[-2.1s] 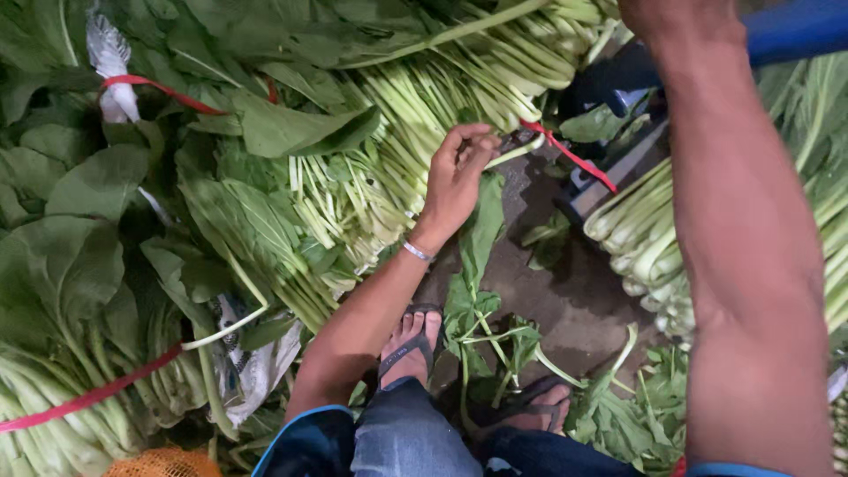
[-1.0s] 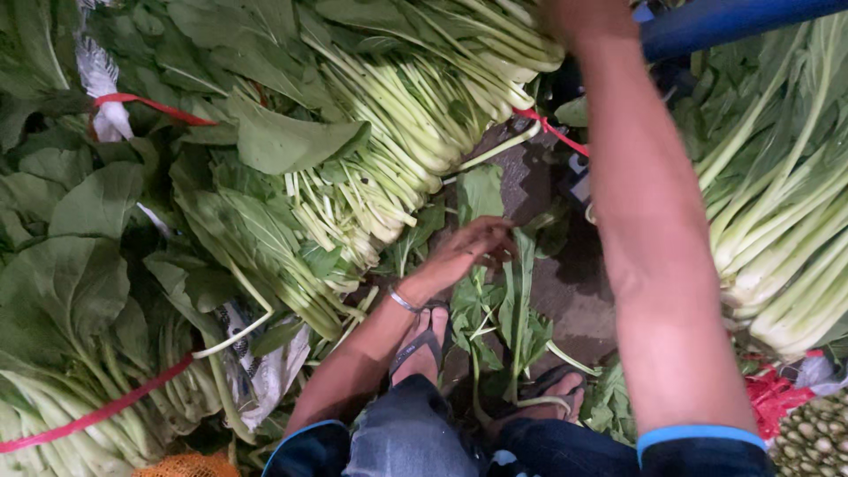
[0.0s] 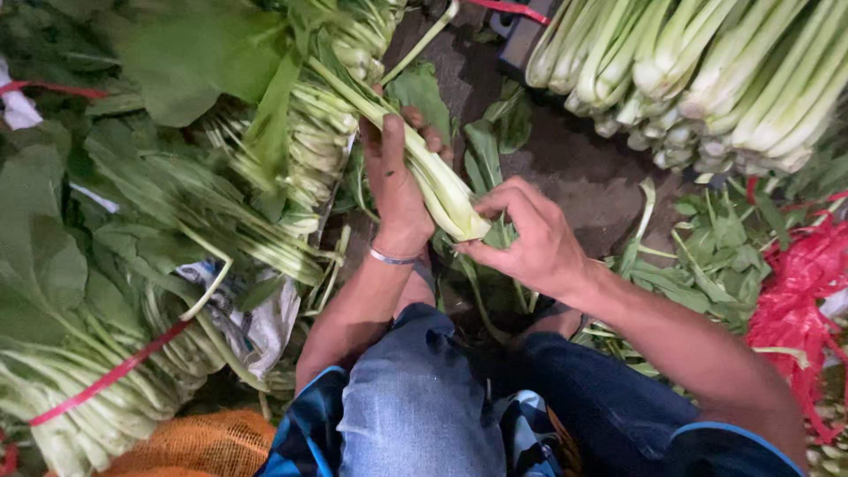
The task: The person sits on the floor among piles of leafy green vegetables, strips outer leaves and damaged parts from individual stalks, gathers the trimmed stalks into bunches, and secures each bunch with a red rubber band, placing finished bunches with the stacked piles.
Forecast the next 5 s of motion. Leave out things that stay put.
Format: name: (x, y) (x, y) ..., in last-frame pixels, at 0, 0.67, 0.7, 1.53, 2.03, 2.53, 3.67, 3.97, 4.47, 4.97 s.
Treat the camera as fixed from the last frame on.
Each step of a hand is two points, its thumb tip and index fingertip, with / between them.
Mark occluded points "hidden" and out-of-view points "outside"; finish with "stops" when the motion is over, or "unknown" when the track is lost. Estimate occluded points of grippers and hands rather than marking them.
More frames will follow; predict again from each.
pale-stemmed mustard green stalk: (338, 86) (190, 128) (195, 127) (550, 43) outside (719, 28) (719, 28) hidden hidden hidden
leafy mustard green stalk: hidden (375, 22) (375, 22) (375, 22) (375, 22) (407, 1) (789, 73) (723, 18) (723, 18) hidden
left hand: (390, 122)/(377, 91) (250, 142)/(248, 109) (257, 144)/(248, 109) (679, 69)/(714, 0) (667, 91)/(672, 0) (514, 141)/(488, 103) (635, 124)/(672, 64) (587, 128)/(595, 76) (392, 117)/(378, 103) (325, 84)/(310, 76)
right hand: (462, 249)/(483, 210) (442, 280)/(456, 256) (445, 281)/(458, 246) unknown

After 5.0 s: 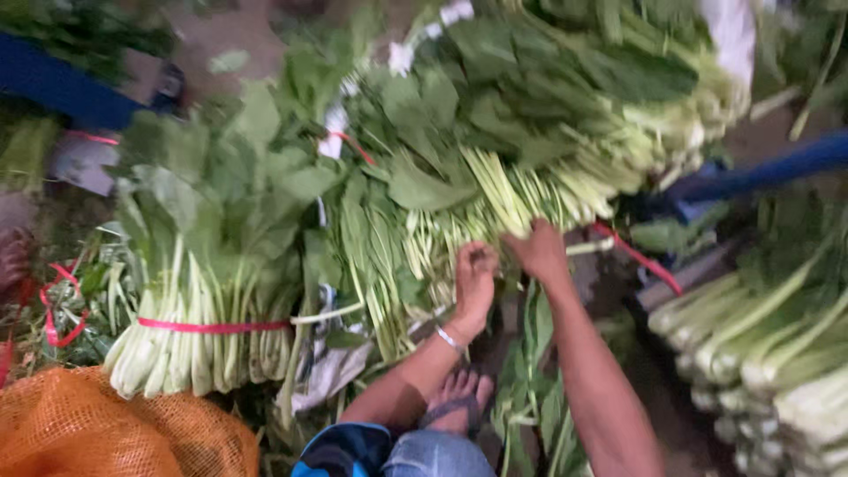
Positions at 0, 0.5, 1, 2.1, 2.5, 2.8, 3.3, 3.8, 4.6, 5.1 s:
thick mustard green stalk: (484, 170) (520, 193) (611, 204) (526, 232) (548, 230) (533, 194) (574, 209) (593, 211) (600, 280) outside
stripped outer leaf with stem: hidden hidden hidden hidden (574, 259) (568, 256) (543, 308) stops
left hand: (494, 252)/(486, 241) (530, 198)/(579, 191) (623, 265)/(609, 238) (551, 335)/(540, 310) (574, 343)/(547, 314) (579, 300)/(548, 270) (602, 331)/(573, 293) (600, 321)/(574, 289) outside/(708, 416) (782, 409)/(817, 369)
right hand: (502, 235)/(534, 225) (630, 267)/(635, 254) (661, 392)/(711, 354) (537, 397)/(551, 384) (554, 411)/(564, 402) (546, 427)/(567, 400) (565, 396)/(584, 397) (538, 472)/(548, 473) outside/(715, 442) outside

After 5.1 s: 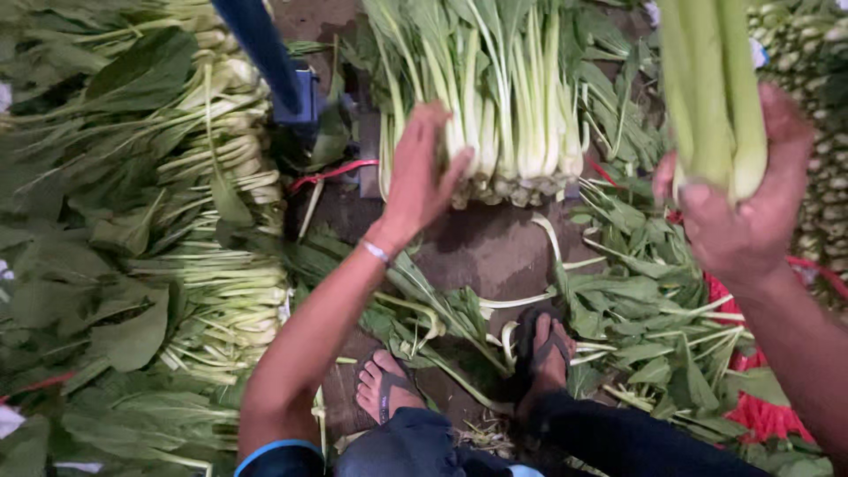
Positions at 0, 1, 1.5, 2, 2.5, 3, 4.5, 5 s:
thick mustard green stalk: (709, 60) (484, 63) (478, 46) (478, 46) hidden hidden hidden hidden
thin mustard green stalk: (216, 152) (216, 152) (216, 152) (216, 152) (152, 133) (160, 151) hidden hidden
left hand: (469, 154)/(450, 112) (450, 95)/(418, 56) (385, 126)/(364, 105) (262, 195)/(218, 189) (156, 182)/(137, 178) (178, 196)/(130, 202) (478, 311)/(470, 281) (421, 287)/(411, 264)
right hand: (696, 180)/(748, 116) (484, 145)/(509, 105) (452, 183)/(478, 132) (286, 144)/(252, 124) (225, 73)/(203, 38) (268, 110)/(260, 78) (568, 98)/(585, 73) (541, 158)/(541, 141)

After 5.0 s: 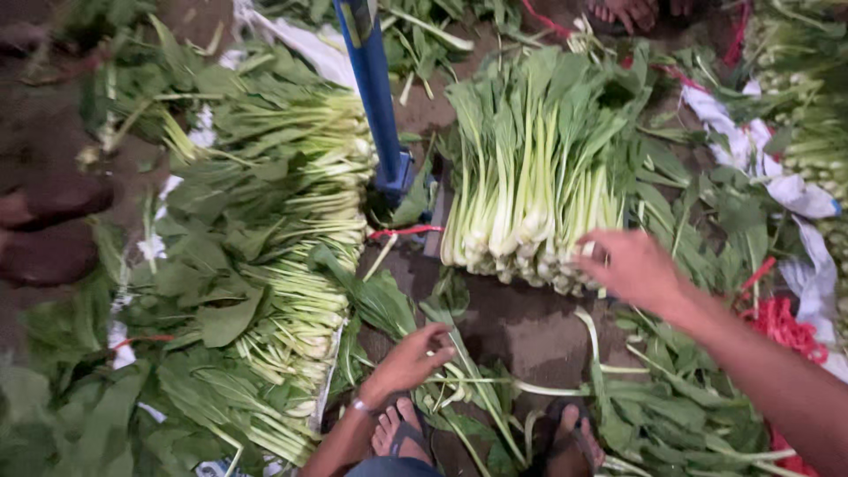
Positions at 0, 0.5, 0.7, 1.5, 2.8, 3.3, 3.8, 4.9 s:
broad-leaved mustard green stalk: hidden hidden hidden (299, 217) hidden (593, 198) (610, 176) (610, 176)
small mustard green stalk: hidden hidden hidden hidden (353, 271) (344, 270) (416, 221) (589, 156)
left hand: (451, 353)/(448, 331) (354, 378)/(368, 371) (374, 363)/(381, 361) (405, 302)/(374, 279) (338, 268)/(345, 264) (309, 270)/(319, 262) (381, 208)/(406, 212) (556, 187)/(567, 160)
right hand: (576, 261)/(580, 247) (583, 434)/(560, 385) (572, 413)/(550, 376) (359, 230)/(354, 191) unknown

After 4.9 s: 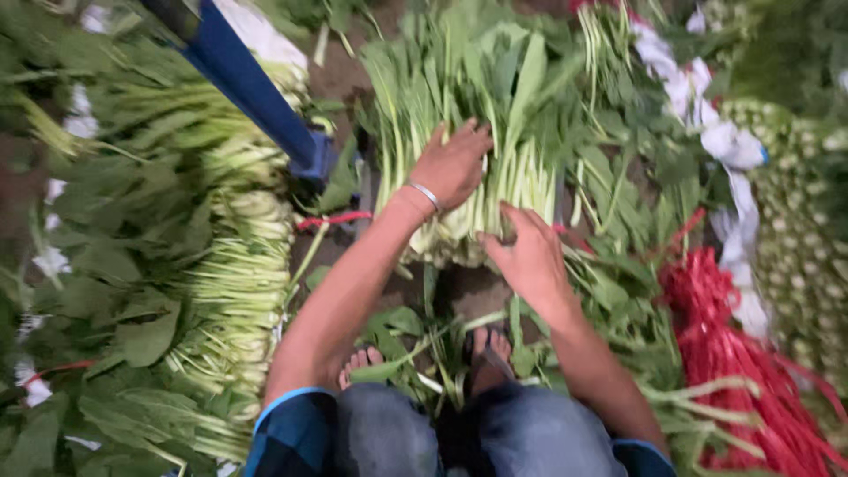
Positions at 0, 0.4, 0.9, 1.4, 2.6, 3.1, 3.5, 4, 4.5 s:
large mustard green stalk: hidden hidden hidden hidden (214, 214) (259, 205) (317, 195) (450, 170) (536, 140)
left hand: (484, 162)/(494, 131) (512, 142)/(502, 109) (314, 209)/(301, 201) (276, 281)/(280, 280) (252, 198)/(225, 179) unknown
right hand: (482, 237)/(501, 201) (475, 214)/(490, 184) (591, 266)/(577, 238) (493, 324)/(496, 289) (519, 348)/(522, 312) (459, 324)/(457, 289) (288, 302)/(260, 186) (539, 230)/(535, 178) (517, 182)/(522, 152)

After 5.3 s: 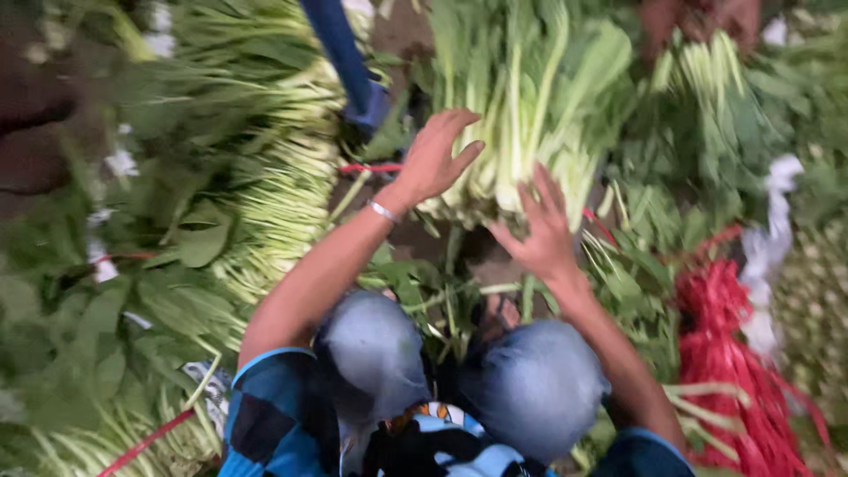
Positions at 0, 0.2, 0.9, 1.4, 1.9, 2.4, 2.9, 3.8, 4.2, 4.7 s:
white-based mustard green stalk: hidden hidden hidden hidden hidden hidden hidden (288, 214) (303, 171) (305, 210)
long-stemmed mustard green stalk: hidden hidden hidden hidden hidden hidden hidden (226, 244) (201, 237) (201, 237)
left hand: (476, 147)/(472, 121) (397, 146)/(388, 126) (282, 164)/(274, 159) (328, 97)/(317, 57) (349, 32)/outside (343, 50)/(344, 39) unknown
right hand: (497, 227)/(519, 182) (533, 269)/(573, 199) (521, 333)/(534, 258) (557, 328)/(568, 261) (611, 325)/(620, 268) (637, 324)/(644, 273) (646, 317)/(647, 273) (315, 267)/(322, 241) (336, 194)/(339, 177) (379, 260)/(348, 250)

